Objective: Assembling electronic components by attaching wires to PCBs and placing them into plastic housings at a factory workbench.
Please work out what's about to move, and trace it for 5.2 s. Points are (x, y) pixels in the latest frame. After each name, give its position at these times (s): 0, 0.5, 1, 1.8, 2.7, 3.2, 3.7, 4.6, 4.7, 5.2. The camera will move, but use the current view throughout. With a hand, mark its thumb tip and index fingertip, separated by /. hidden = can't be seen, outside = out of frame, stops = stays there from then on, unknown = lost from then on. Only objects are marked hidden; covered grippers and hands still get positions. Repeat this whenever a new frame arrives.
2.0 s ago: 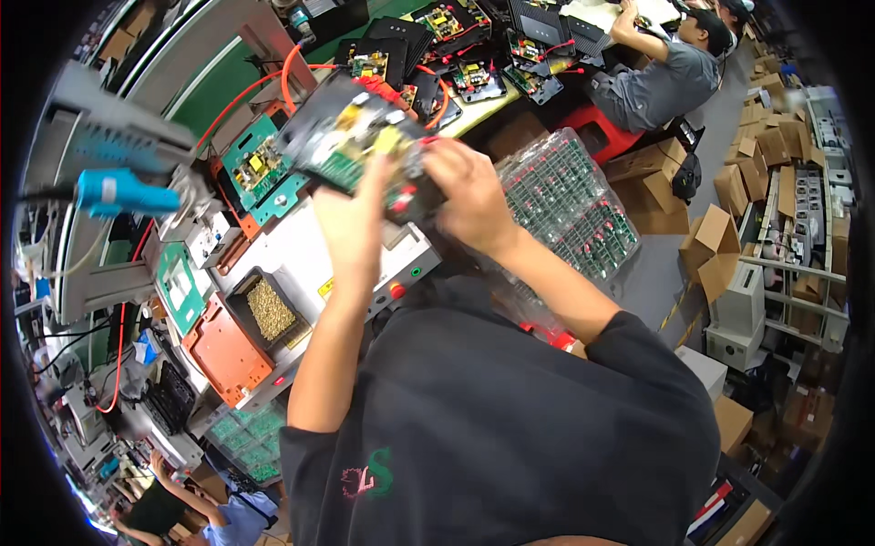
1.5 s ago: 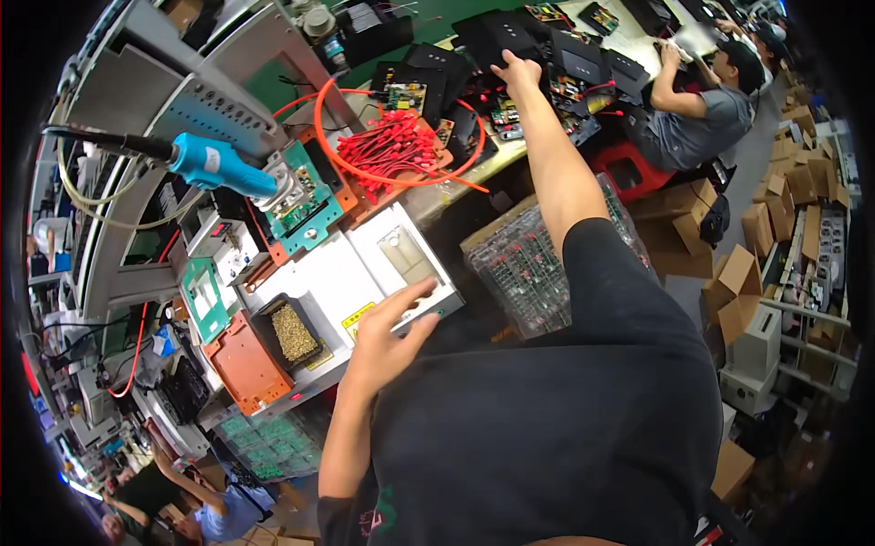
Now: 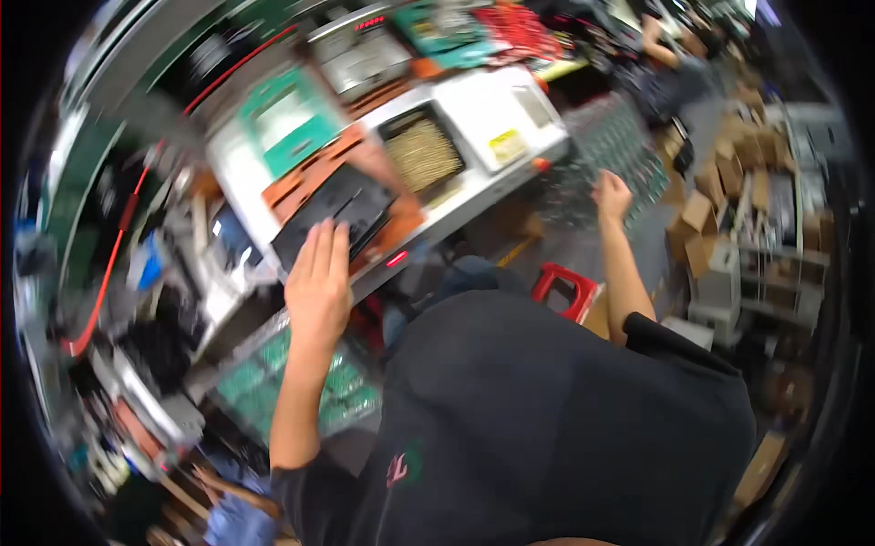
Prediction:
small green circuit board: hidden (648, 173) (613, 181) (432, 230) (352, 236) stops
green hinged fixture lid: (290, 120) (290, 120) (290, 120) (290, 120) (290, 120) (290, 120) (279, 128) (336, 215) stops
left hand: (321, 263)/(325, 229) (325, 235)/(321, 218) (442, 204)/(438, 194) (407, 251)/(412, 240) (345, 258)/(341, 243) (341, 258)/(336, 242) (279, 232)/(313, 210) (359, 272)/(356, 260) (320, 329)/(311, 320) (317, 432)/(299, 435)
right hand: (603, 172)/(599, 172) (646, 178)/(643, 172) (639, 184)/(634, 169) (449, 205)/(439, 202) (382, 229)/(366, 218) (379, 227)/(365, 218) (316, 83)/(306, 92) (401, 211)/(379, 177) (420, 203)/(399, 180) (388, 263)/(366, 264)

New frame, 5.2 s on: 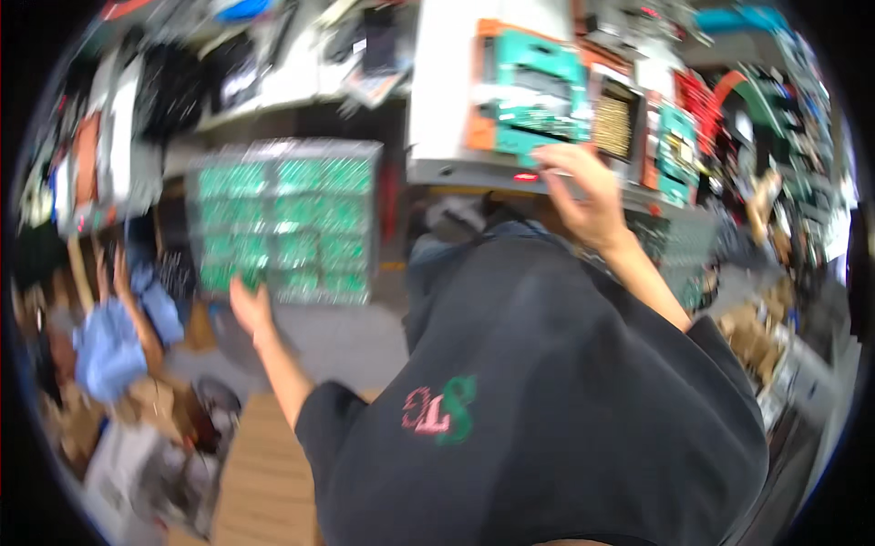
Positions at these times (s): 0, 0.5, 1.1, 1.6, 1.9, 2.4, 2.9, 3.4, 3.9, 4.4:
yellow power circuit board: (249, 280) (451, 140) (532, 97) (526, 91) (558, 10) stops
green hinged fixture lid: (677, 153) (677, 153) (677, 153) (677, 153) (677, 153) (670, 157) (686, 154) (688, 75) stops
black housing with circuit boards: (678, 150) (678, 150) (678, 150) (678, 150) (678, 150) (678, 150) (678, 150) (644, 148) (662, 168) (645, 169)
left hand: (257, 282)/(237, 272) (439, 92)/(436, 95) (518, 113)/(520, 88) (492, 98)/(493, 76) (412, 177)/(382, 143) (406, 152)/(380, 118) (566, 155)/(560, 118) (632, 204)/(634, 190) (687, 203)/(655, 160) (682, 191)/(654, 155)
right hand: (553, 174)/(543, 156) (564, 170)/(570, 129) (552, 120)/(556, 93) (558, 115)/(560, 84) (624, 188)/(625, 177) (665, 194)/(664, 205) (693, 184)/(706, 177) (679, 117)/(680, 112) (710, 157)/(712, 152) (692, 120)/(692, 118)

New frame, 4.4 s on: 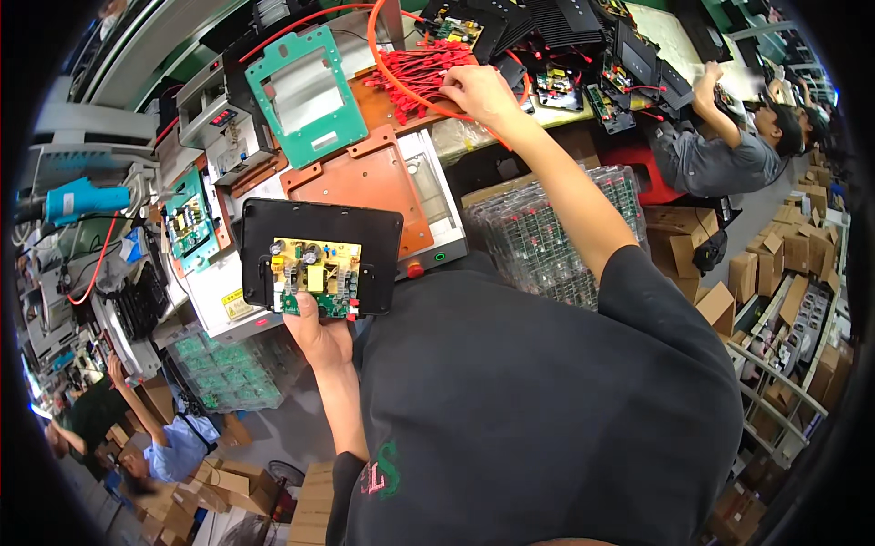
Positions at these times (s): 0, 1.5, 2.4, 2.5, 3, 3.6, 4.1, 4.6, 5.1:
black housing with circuit boards: (320, 259) (296, 269) (431, 169) (484, 108) (483, 17) hidden hidden hidden hidden
short red wire: (446, 82) (430, 302) (463, 151) (522, 128) hidden hidden hidden hidden hidden
black plastic housing: hidden hidden hidden hidden hidden hidden (156, 272) (163, 280) (354, 203)
left hand: (300, 294)/(289, 260) (334, 302)/(284, 282) (392, 197)/(403, 181) (402, 201)/(417, 184) (373, 250)/(378, 225) (187, 309)/(188, 299) (173, 274)/(159, 283) (172, 303)/(157, 280) (371, 231)/(374, 202)
right hand: (443, 87)/(448, 82) (371, 247)/(373, 238) (510, 183)/(493, 161) (550, 130)/(544, 104) (492, 50)/(477, 32) (537, 99)/(523, 84) (272, 320)/(263, 313) (342, 318)/(332, 308) (603, 301)/(604, 292)

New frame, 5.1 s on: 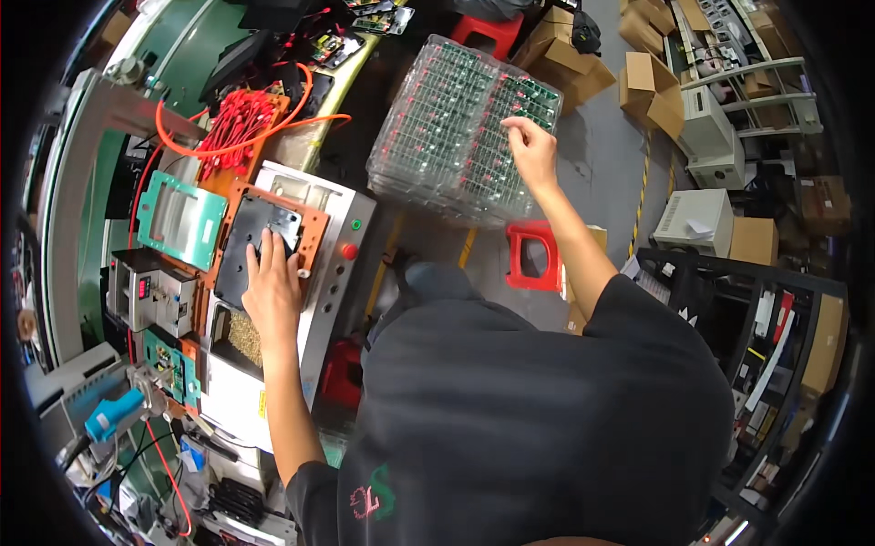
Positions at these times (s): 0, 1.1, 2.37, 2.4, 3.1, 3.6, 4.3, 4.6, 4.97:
green hinged fixture lid: (180, 218) (180, 218) (187, 221) (186, 221) (262, 246) (258, 254) stops
small green circuit board: hidden (344, 168) (283, 255) stops
yellow power circuit board: hidden hidden hidden hidden hidden (347, 525) (310, 515) (285, 396) (259, 254)
left hand: (290, 257)/(274, 237) (317, 234)/(289, 210) (240, 283)/(248, 270) (229, 287)/(246, 266) (318, 264)/(313, 262) (351, 501)/(341, 510) (306, 521)/(299, 517) (254, 353)/(245, 327) (270, 275)/(250, 271)
right hand: (510, 127)/(504, 121) (363, 138)/(359, 133) (176, 170)/(184, 170) (178, 161)/(182, 166) (314, 220)/(283, 200) (319, 417)/(314, 426) (315, 477)/(300, 486) (305, 365)/(269, 380) (278, 241)/(257, 235)

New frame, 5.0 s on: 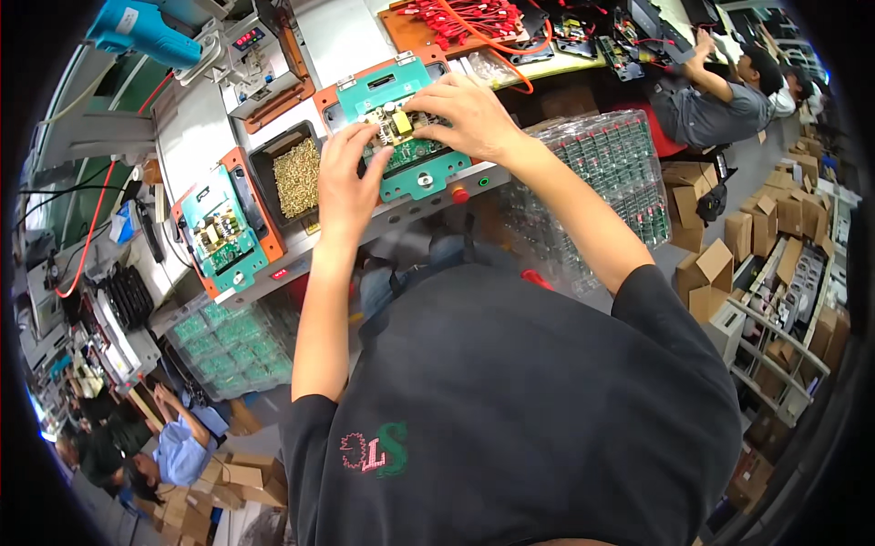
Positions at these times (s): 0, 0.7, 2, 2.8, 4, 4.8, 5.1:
black plastic housing: (223, 229) (223, 229) (250, 200) (226, 221) (363, 176) (325, 158) (347, 168)
small green circuit board: (230, 254) hidden (260, 224) (236, 244) (366, 235) hidden hidden
yellow power circuit board: (219, 227) (219, 227) (252, 197) (226, 217) (354, 188) (377, 173) (404, 174)
yellow power circuit board: (398, 124) (360, 25) stops
short red wire: hidden hidden hidden hidden (535, 59) (467, 111) (475, 102)
left hand: (388, 150)/(375, 128) (254, 246)/(244, 237) (122, 219)/(115, 211) (201, 297)/(196, 286) (324, 214)/(325, 167) (403, 213)/(317, 188) (443, 216)/(369, 190)
right hand: (422, 131)/(411, 107) (408, 221)/(423, 227) (229, 180)/(227, 171) (206, 191)/(210, 183) (527, 44)/(515, 8) (483, 116)/(471, 118) (487, 107)/(480, 100)

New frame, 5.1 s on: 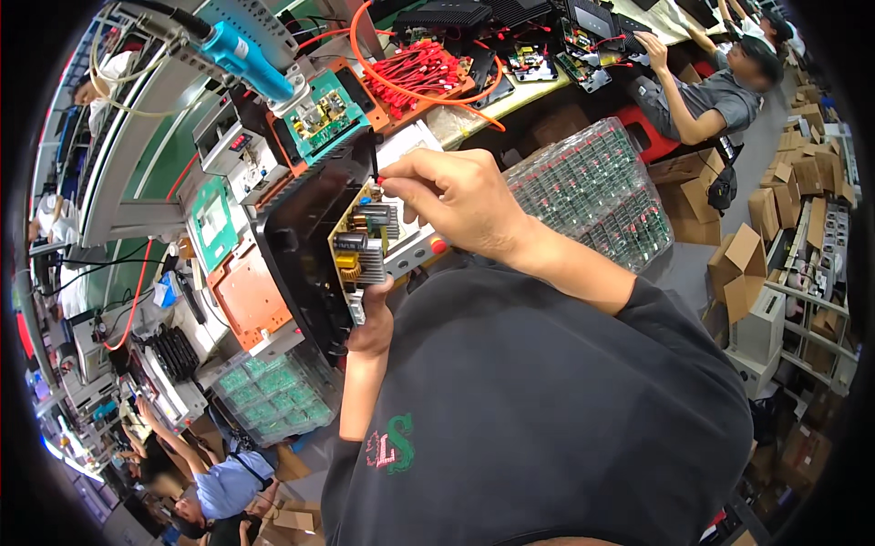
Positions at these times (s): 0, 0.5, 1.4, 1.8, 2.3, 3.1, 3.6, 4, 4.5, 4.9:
black plastic housing: (317, 246) (332, 225) outside hidden hidden hidden hidden hidden hidden hidden
yellow power circuit board: (360, 243) (377, 228) outside hidden hidden hidden hidden hidden hidden hidden
short red wire: (381, 182) (401, 161) (583, 11) hidden hidden hidden hidden hidden hidden hidden
clear plastic tray: (273, 396) (273, 396) (273, 396) (273, 396) (273, 396) (260, 462) outside outside hidden hidden
left hand: (383, 274)/(324, 262) (376, 257)/(331, 245) (464, 147)/(468, 139) (452, 227)/(448, 211) (289, 347)/(282, 344) (329, 514)/(327, 508) outside outside (328, 429)/(318, 429) (299, 387)/(286, 388)
right hand: (390, 184)/(386, 178) (413, 165)/(408, 159) (631, 21)/(638, 14) outside (571, 31)/(562, 29) (346, 380)/(346, 386) (420, 429)/(422, 431) (444, 455)/(443, 453) (438, 394)/(433, 393) (424, 334)/(417, 334)

